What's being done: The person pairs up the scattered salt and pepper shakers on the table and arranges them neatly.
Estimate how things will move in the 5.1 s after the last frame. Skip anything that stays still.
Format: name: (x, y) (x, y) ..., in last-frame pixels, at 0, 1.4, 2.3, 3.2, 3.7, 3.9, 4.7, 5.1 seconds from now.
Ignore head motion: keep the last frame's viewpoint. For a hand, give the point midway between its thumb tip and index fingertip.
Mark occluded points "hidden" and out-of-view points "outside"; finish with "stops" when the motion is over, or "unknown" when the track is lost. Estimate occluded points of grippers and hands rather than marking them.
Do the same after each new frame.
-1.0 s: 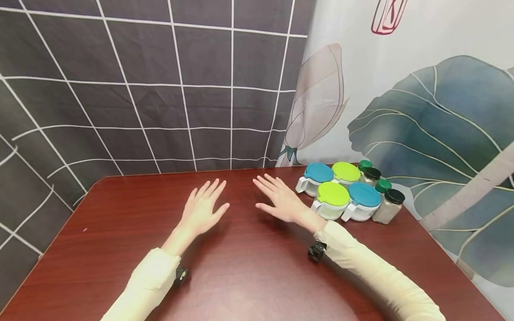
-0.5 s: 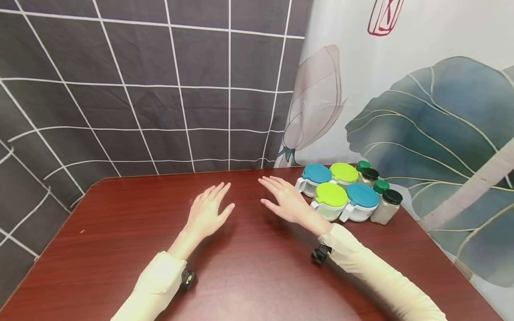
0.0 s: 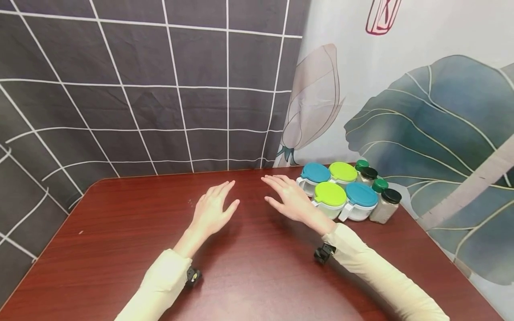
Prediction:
left hand: (239, 192) (253, 187) (267, 189) (281, 187) (288, 184) (291, 183) (299, 178) (304, 174)
right hand: (267, 188) (284, 182) (304, 177) (322, 173) (335, 172) (342, 170) (355, 169) (361, 173)

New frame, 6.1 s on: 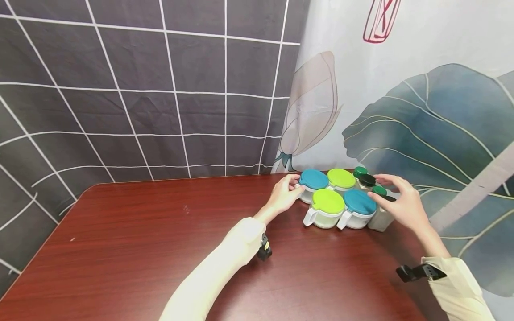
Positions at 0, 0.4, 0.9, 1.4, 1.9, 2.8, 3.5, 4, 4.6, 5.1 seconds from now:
right hand: (377, 186) (384, 190) (388, 194) (392, 198) (396, 200) (392, 207) (392, 208) (393, 209) stops

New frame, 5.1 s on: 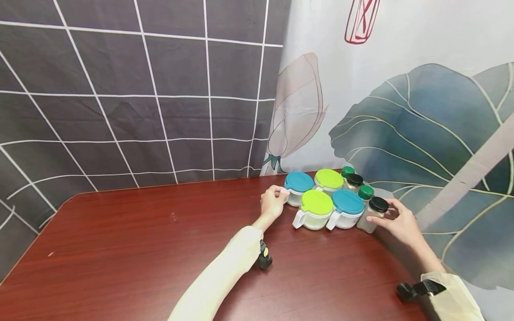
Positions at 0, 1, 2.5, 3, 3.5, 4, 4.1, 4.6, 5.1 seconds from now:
white seasoning pot with blue lid: (299, 188) (295, 189) (286, 189) (283, 190) (282, 190) (278, 188) (278, 189) (273, 188) (270, 189)
glass shaker with black lid: (373, 214) (373, 214) (382, 210) (384, 208) (380, 207) (376, 203) (376, 202) (371, 196) (362, 191)
left hand: (290, 191) (286, 193) (277, 192) (273, 193) (272, 192) (268, 191) (268, 191) (263, 190) (260, 191)
right hand: (379, 211) (379, 210) (390, 204) (389, 201) (387, 199) (382, 196) (381, 195) (376, 188) (367, 183)

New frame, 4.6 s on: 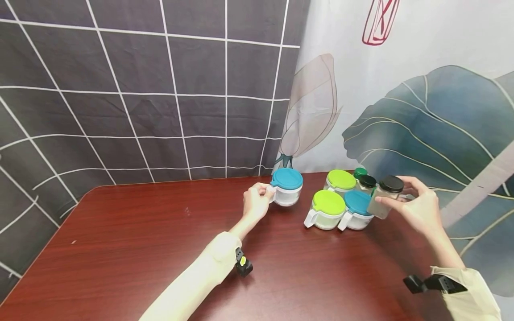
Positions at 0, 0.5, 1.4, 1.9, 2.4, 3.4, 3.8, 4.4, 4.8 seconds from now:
white seasoning pot with blue lid: (286, 186) (283, 187) (272, 188) (267, 189) (259, 191) (243, 190) (239, 190) (229, 192) (223, 193)
glass shaker with black lid: (385, 197) (376, 192) (355, 187) (342, 186) (330, 187) (306, 190) (298, 190) (286, 192) (276, 191)
left hand: (276, 189) (272, 190) (262, 192) (255, 194) (248, 196) (231, 197) (227, 197) (217, 199) (211, 201)
right hand: (390, 189) (381, 185) (359, 181) (345, 180) (333, 180) (309, 183) (301, 185) (289, 186) (278, 186)

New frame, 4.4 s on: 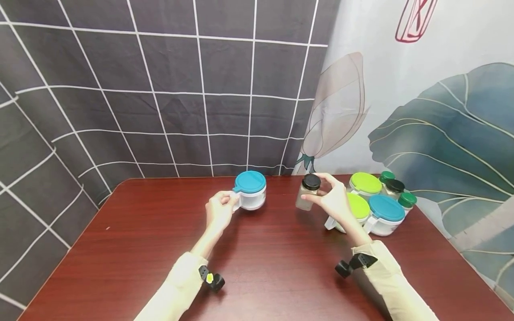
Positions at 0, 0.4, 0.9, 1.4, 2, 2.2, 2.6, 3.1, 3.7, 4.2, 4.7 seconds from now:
white seasoning pot with blue lid: (251, 190) (244, 191) (238, 191) (230, 193) (220, 195) (217, 196) (211, 198) (205, 198) (201, 195) (199, 193) (198, 190)
glass shaker with black lid: (308, 193) (297, 191) (286, 191) (279, 194) (269, 194) (266, 194) (261, 194) (251, 194) (240, 193) (234, 191) (227, 190)
left hand: (239, 196) (233, 197) (227, 199) (219, 200) (208, 203) (205, 203) (199, 207) (193, 207) (188, 204) (188, 201) (186, 198)
right hand: (311, 187) (300, 186) (288, 186) (280, 189) (270, 190) (267, 190) (261, 190) (250, 190) (240, 189) (234, 188) (226, 186)

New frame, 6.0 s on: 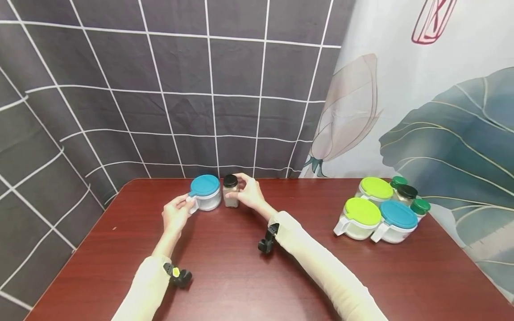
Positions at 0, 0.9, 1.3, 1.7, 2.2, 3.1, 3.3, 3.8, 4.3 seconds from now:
glass shaker with black lid: (230, 191) (226, 189) (224, 188) stops
left hand: (193, 198) (191, 197) (188, 196) (186, 195) (185, 195) (185, 193) (184, 193) (184, 190) (182, 186)
right hand: (231, 187) (226, 185) (224, 184) (223, 184) (221, 183) (220, 183) (221, 183) (223, 184) (228, 185)

